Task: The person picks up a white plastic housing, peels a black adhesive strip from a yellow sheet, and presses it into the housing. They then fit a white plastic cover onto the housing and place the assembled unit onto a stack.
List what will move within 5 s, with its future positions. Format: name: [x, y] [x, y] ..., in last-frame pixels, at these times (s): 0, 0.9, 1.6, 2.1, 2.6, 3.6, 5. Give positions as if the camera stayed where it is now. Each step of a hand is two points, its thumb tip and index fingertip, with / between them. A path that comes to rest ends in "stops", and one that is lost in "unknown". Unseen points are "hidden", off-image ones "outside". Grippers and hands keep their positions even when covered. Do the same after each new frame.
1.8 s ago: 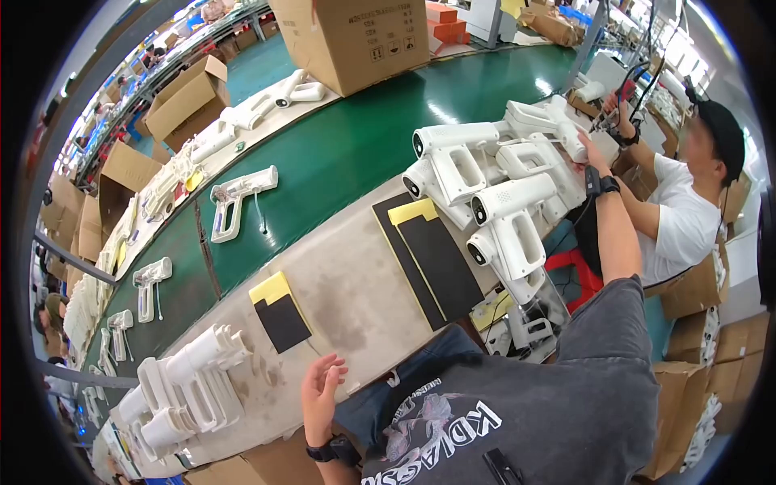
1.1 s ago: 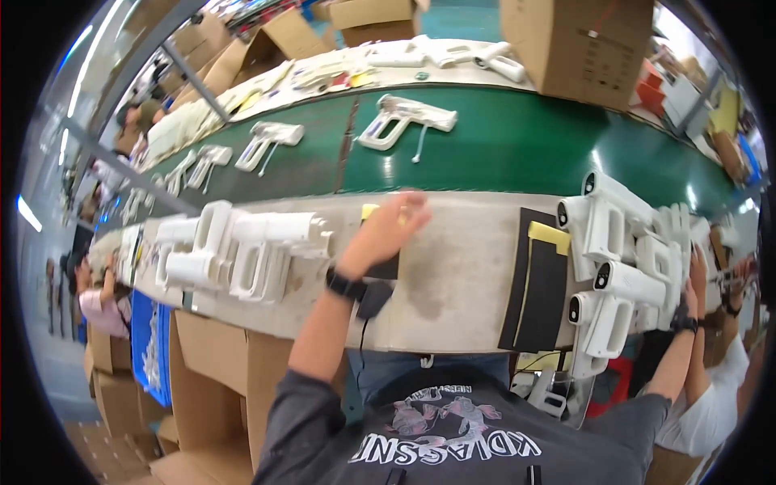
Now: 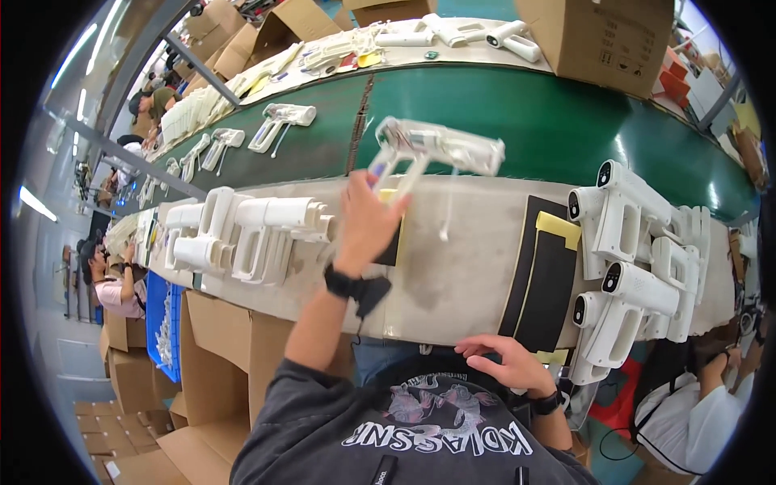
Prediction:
white plastic housing with motor: [430, 149] [445, 264] stops
yellow sheet of black adhesive strips: [392, 236] [392, 236] [358, 353] [377, 349] [361, 334] [348, 341] [339, 259]
black adhesive strip: hidden hidden hidden [458, 251] [448, 248] [440, 251] [440, 251]
black adhesive strip: hidden hidden hidden hidden hidden [385, 336] [400, 300]
left hand: [406, 199]/[372, 178] [386, 242]/[349, 222] [369, 373]/[364, 344] [374, 378]/[383, 342] [369, 353]/[367, 318] [357, 358]/[352, 328] [340, 275]/[320, 260]
right hand: [470, 362]/[458, 346] [464, 340]/[457, 327] [369, 337]/[364, 323] [459, 261]/[459, 246] [448, 252]/[447, 241] [381, 347]/[375, 334] [453, 288]/[420, 278]

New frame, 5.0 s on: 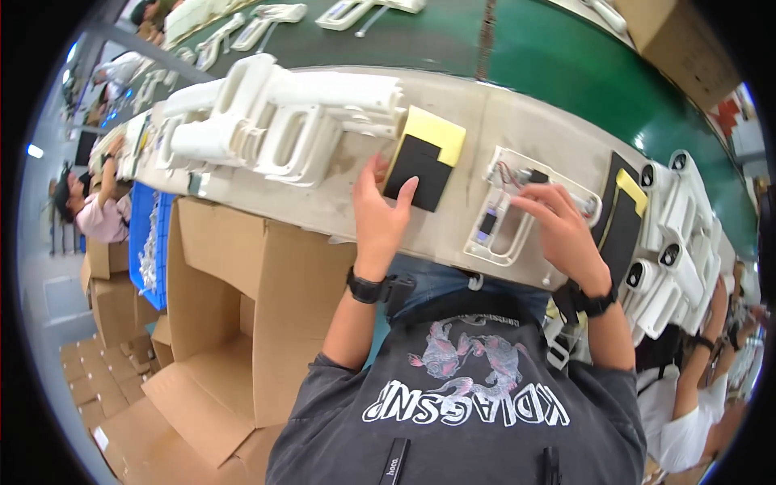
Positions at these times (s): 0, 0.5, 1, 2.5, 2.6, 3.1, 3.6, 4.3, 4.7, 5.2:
white plastic housing with motor: [514, 196] [514, 196] [514, 196] hidden hidden hidden [541, 233] [729, 257] [710, 246] hidden
yellow sheet of black adhesive strips: [424, 159] [442, 145] stops
white plastic cover: [321, 103] [314, 101] [333, 100] [530, 187] [530, 187] [527, 186] [544, 221] [733, 257] [714, 243] hidden
left hand: [410, 180]/[383, 159] [313, 147]/[268, 122] [316, 153]/[272, 140] [500, 187]/[499, 145] [498, 187]/[500, 145] [493, 190]/[507, 151] [502, 227]/[532, 168] [489, 146]/[494, 140] [450, 152]/[456, 148] [430, 51]/[403, 47]
right hand: [544, 221]/[517, 202] [546, 233]/[531, 223] [547, 233]/[539, 220] [574, 222]/[585, 183] [577, 216]/[588, 178] [567, 212]/[574, 186] [578, 269]/[593, 209] [733, 300]/[728, 293] [713, 281]/[708, 278] [710, 288]/[702, 282]

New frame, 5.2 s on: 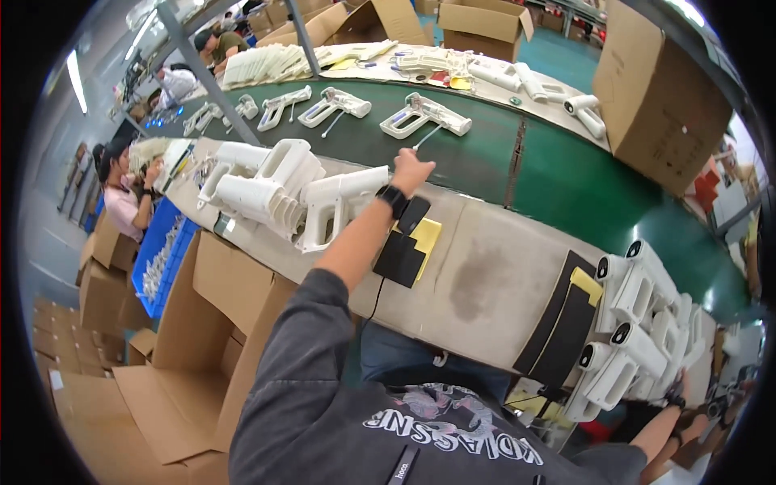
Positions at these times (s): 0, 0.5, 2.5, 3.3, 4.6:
white plastic housing with motor: [427, 115] [439, 115] [485, 272] stops
yellow sheet of black adhesive strips: [407, 251] [407, 251] [424, 250] [421, 232] [419, 322]
left hand: [434, 162]/[415, 155] [466, 149]/[454, 138] [437, 268]/[421, 246] [419, 253]/[403, 231] [413, 314]/[409, 288]
right hand: [688, 367]/[680, 364] [662, 383]/[660, 367] [494, 350]/[490, 333] [478, 327]/[472, 312] [497, 266]/[499, 251]

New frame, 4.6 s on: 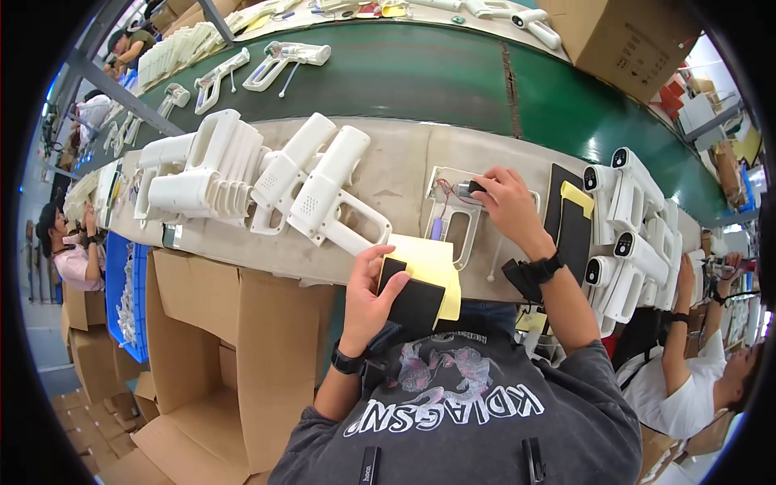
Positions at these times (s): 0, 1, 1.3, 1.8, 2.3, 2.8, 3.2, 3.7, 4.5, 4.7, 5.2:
yellow sheet of black adhesive strips: [418, 284] [413, 303] [410, 302] [411, 298] [450, 313] [504, 271] [576, 227] [587, 225] stops
white plastic cover: [327, 188] [327, 188] [327, 188] [327, 188] [327, 188] [327, 188] [333, 181] [426, 196] [480, 199] stops
left hand: [404, 273]/[390, 245] [401, 306]/[396, 269] [394, 302]/[389, 269] [388, 293]/[388, 266] [439, 286]/[448, 269] [491, 271]/[491, 236] [339, 207]/[307, 172] [401, 223]/[411, 159] [454, 212]/[477, 170] stops
right hand: [479, 194]/[477, 178] [460, 229]/[441, 216] [453, 234]/[434, 226] [518, 207]/[505, 194] [516, 227]/[506, 212] [515, 292]/[510, 249] [589, 236]/[597, 211] [559, 227]/[561, 193] [529, 225]/[533, 187] stops

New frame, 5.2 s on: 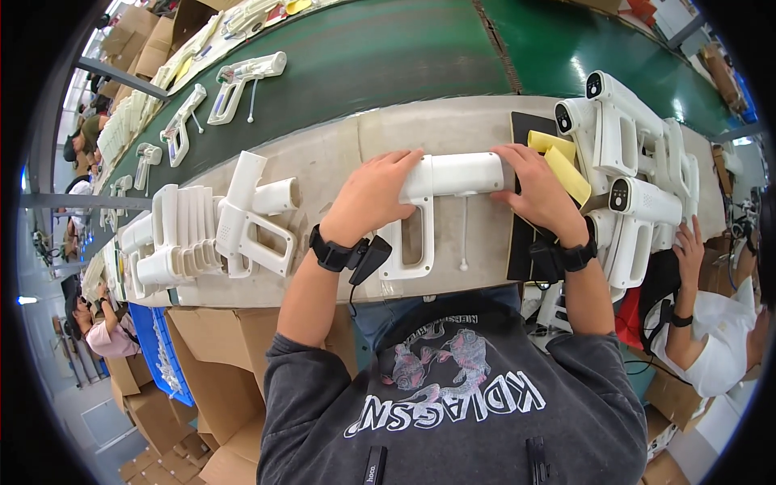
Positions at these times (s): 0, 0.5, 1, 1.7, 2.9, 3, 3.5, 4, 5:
white plastic housing with motor: [245, 78] [245, 78] [245, 78] [245, 78] [245, 78] [245, 78] [245, 78] [280, 63] [354, 124]
yellow sheet of black adhesive strips: [565, 179] [565, 179] [565, 179] [565, 179] [565, 179] [565, 179] [565, 179] [565, 179] [549, 201]
white plastic cover: [430, 186] [431, 185] [427, 188] [432, 184] [706, 147] [704, 163] hidden hidden hidden
left hand: [407, 206]/[420, 152] [407, 206]/[420, 154] [408, 210]/[418, 158] [411, 208]/[418, 153] [354, 263]/[350, 231] [367, 269]/[366, 239] [350, 231]/[349, 199] [287, 92]/[251, 81] [322, 180]/[280, 158]
right hand: [500, 193]/[495, 151] [501, 194]/[495, 152] [446, 147]/[450, 149] [448, 140]/[463, 151] [713, 177]/[692, 176] [713, 185]/[694, 187] [695, 173]/[678, 181] [703, 238]/[697, 222] [554, 212]/[566, 168]

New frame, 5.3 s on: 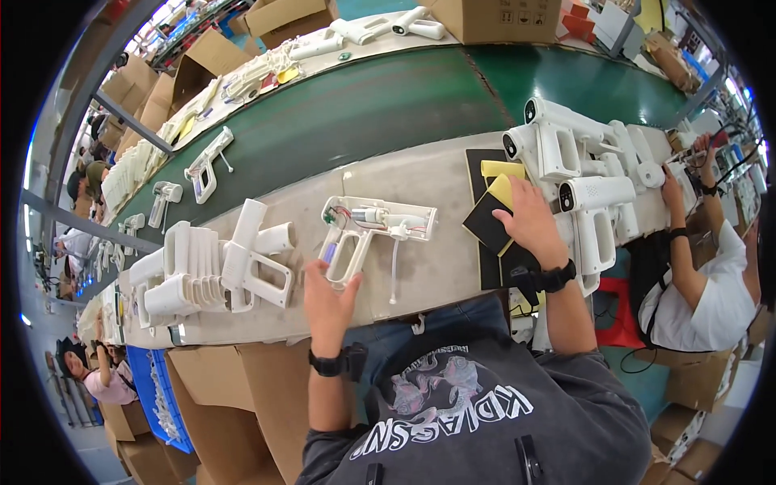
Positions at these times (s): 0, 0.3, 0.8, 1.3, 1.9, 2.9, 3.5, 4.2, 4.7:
yellow sheet of black adhesive strips: [491, 215] [492, 221] [439, 288] [365, 297] [345, 306] [360, 337] [346, 341] [509, 228] [471, 249]
white plastic cover: [246, 251] [246, 251] [246, 251] [246, 251] [246, 251] [246, 251] [246, 251] [250, 245] [267, 240]
black adhesive strip: hidden hidden hidden [377, 283] [385, 217] [374, 223] stops
black adhesive strip: hidden hidden hidden hidden hidden [355, 332] [349, 276] stops
left hand: [358, 280]/[325, 266] [377, 293]/[340, 276] [431, 314]/[409, 276] [369, 304]/[361, 291] [340, 316]/[333, 308] [363, 350]/[353, 340] [333, 356]/[325, 340] [274, 264]/[248, 240] [265, 266]/[245, 225]
right hand: [497, 213]/[509, 178] [504, 203]/[509, 179] [451, 256]/[444, 250] [393, 291]/[380, 278] [384, 226]/[383, 211] [372, 331]/[361, 320] [363, 274]/[345, 270] [519, 199]/[505, 181] [474, 224]/[461, 193]

